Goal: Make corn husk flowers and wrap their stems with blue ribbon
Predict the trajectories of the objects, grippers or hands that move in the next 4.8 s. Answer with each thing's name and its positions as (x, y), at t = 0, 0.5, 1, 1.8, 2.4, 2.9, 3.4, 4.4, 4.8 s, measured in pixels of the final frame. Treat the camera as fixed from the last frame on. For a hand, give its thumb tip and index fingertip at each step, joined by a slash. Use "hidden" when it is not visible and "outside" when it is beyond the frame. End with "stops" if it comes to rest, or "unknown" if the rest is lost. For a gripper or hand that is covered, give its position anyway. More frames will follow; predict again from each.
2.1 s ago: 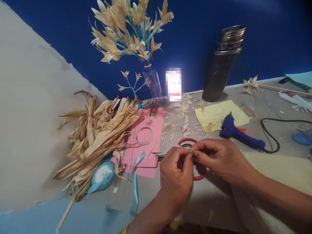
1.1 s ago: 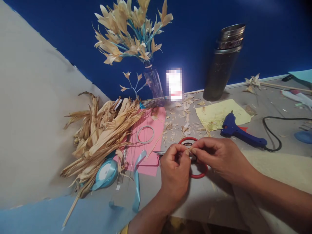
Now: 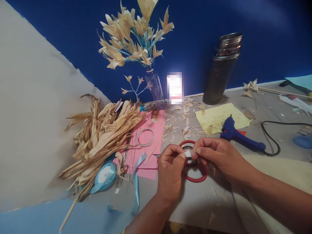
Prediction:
small white strip of tape: (189, 153) (191, 157) (192, 159) (192, 160) (186, 156) (188, 151) (198, 141) (204, 130) (200, 135)
left hand: (187, 154)/(185, 157) (191, 155)/(186, 154) (192, 157)/(192, 162) (195, 164)/(191, 165) (189, 156)/(185, 161) (187, 155)/(190, 159) (207, 169)/(213, 161) (179, 132)/(180, 135) (192, 131)/(183, 129)
right hand: (193, 151)/(195, 157) (191, 158)/(194, 163) (193, 161)/(194, 166) (194, 163)/(196, 167) (193, 142)/(187, 140) (192, 153)/(187, 147) (198, 139)/(199, 142) (203, 126)/(205, 131) (199, 133)/(200, 137)

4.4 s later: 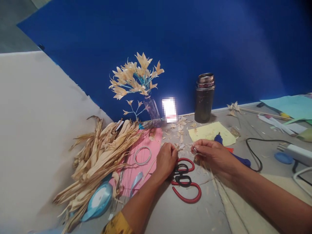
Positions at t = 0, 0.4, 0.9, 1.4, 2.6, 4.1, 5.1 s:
small corn husk flower: (178, 147) (179, 146) (178, 146) (179, 145) (185, 151) (186, 154) (188, 154)
small white strip of tape: (194, 149) (190, 154) (191, 151) (186, 163) (189, 158) stops
left hand: (174, 150)/(176, 153) (183, 150)/(176, 148) (183, 152)/(181, 153) (182, 150)/(181, 153) (188, 155)/(186, 156) (191, 154)/(187, 160) (189, 156)/(188, 161)
right hand: (193, 146)/(195, 150) (189, 152)/(191, 156) (192, 152)/(191, 156) (188, 163)/(191, 170) (190, 156)/(191, 162) (192, 157)/(189, 161) (191, 156)/(192, 159)

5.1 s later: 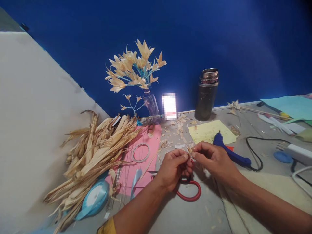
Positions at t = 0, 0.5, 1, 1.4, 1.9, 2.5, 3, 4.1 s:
small corn husk flower: (190, 152) (188, 152) (188, 151) (181, 149) (185, 151) (183, 148) (175, 143) (175, 144)
small white strip of tape: (192, 158) (189, 156) (190, 150) (190, 148) (191, 152) (191, 147) stops
left hand: (191, 154)/(188, 159) (191, 155)/(187, 158) (191, 154)/(187, 159) (186, 149)/(181, 154) (189, 152)/(185, 157) (187, 153)/(183, 158) (182, 147)/(176, 150) (181, 147)/(177, 151)
right hand: (192, 154)/(194, 158) (192, 155)/(191, 160) (192, 153)/(189, 149) (197, 144)/(198, 150) (194, 149)/(198, 156) (197, 144)/(200, 151) (197, 143)/(202, 152) (198, 141)/(204, 151)

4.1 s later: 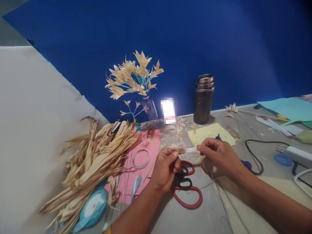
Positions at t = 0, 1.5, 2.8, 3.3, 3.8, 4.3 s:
small corn husk flower: (175, 149) (184, 153) (186, 157) stops
left hand: (181, 152)/(176, 156) (187, 157)/(184, 163) (188, 155)/(186, 163) (186, 155)/(188, 167) (187, 156)/(184, 155) (190, 159)/(185, 162)
right hand: (198, 146)/(203, 155) (191, 156)/(193, 159) (191, 158)/(191, 163) stops

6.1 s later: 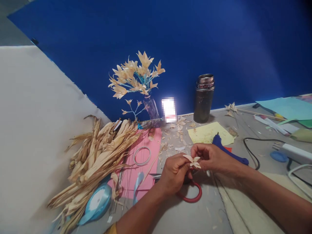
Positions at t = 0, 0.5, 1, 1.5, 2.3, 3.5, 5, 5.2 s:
small corn husk flower: (193, 162) (203, 166) (193, 165) (193, 161) (193, 159) (199, 143) (175, 143) (184, 149)
left hand: (192, 162)/(197, 174) (202, 169)/(208, 164) (190, 162)/(190, 170) (191, 161)/(189, 166) (190, 164)/(193, 163) (189, 154)/(189, 154) (179, 146)/(181, 153) (186, 151)/(190, 157)
right hand: (192, 166)/(194, 160) (192, 169)/(195, 160) (197, 180)/(195, 167) (192, 157)/(195, 162) (194, 153)/(199, 162) (195, 146)/(194, 150) (186, 156)/(185, 161) (187, 167)/(190, 164)

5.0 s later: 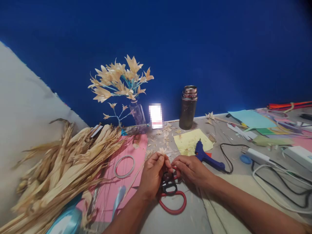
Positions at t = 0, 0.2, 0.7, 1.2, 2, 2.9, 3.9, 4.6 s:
small corn husk flower: (162, 153) (170, 159) (179, 169) (189, 180) (174, 166) (180, 163) (186, 149) (187, 187)
left hand: (166, 156)/(168, 162) (173, 161)/(176, 167) (175, 169)/(178, 174) (183, 182)/(187, 185) (175, 165)/(175, 167) (178, 169)/(179, 166) (145, 141)/(148, 156) (81, 201)/(86, 208)
right hand: (173, 166)/(171, 171) (174, 178)/(176, 174) (174, 177)/(176, 181) (175, 180)/(180, 175) (175, 165)/(177, 169) (178, 159)/(183, 167) (188, 144)/(188, 150) (187, 184)/(184, 181)

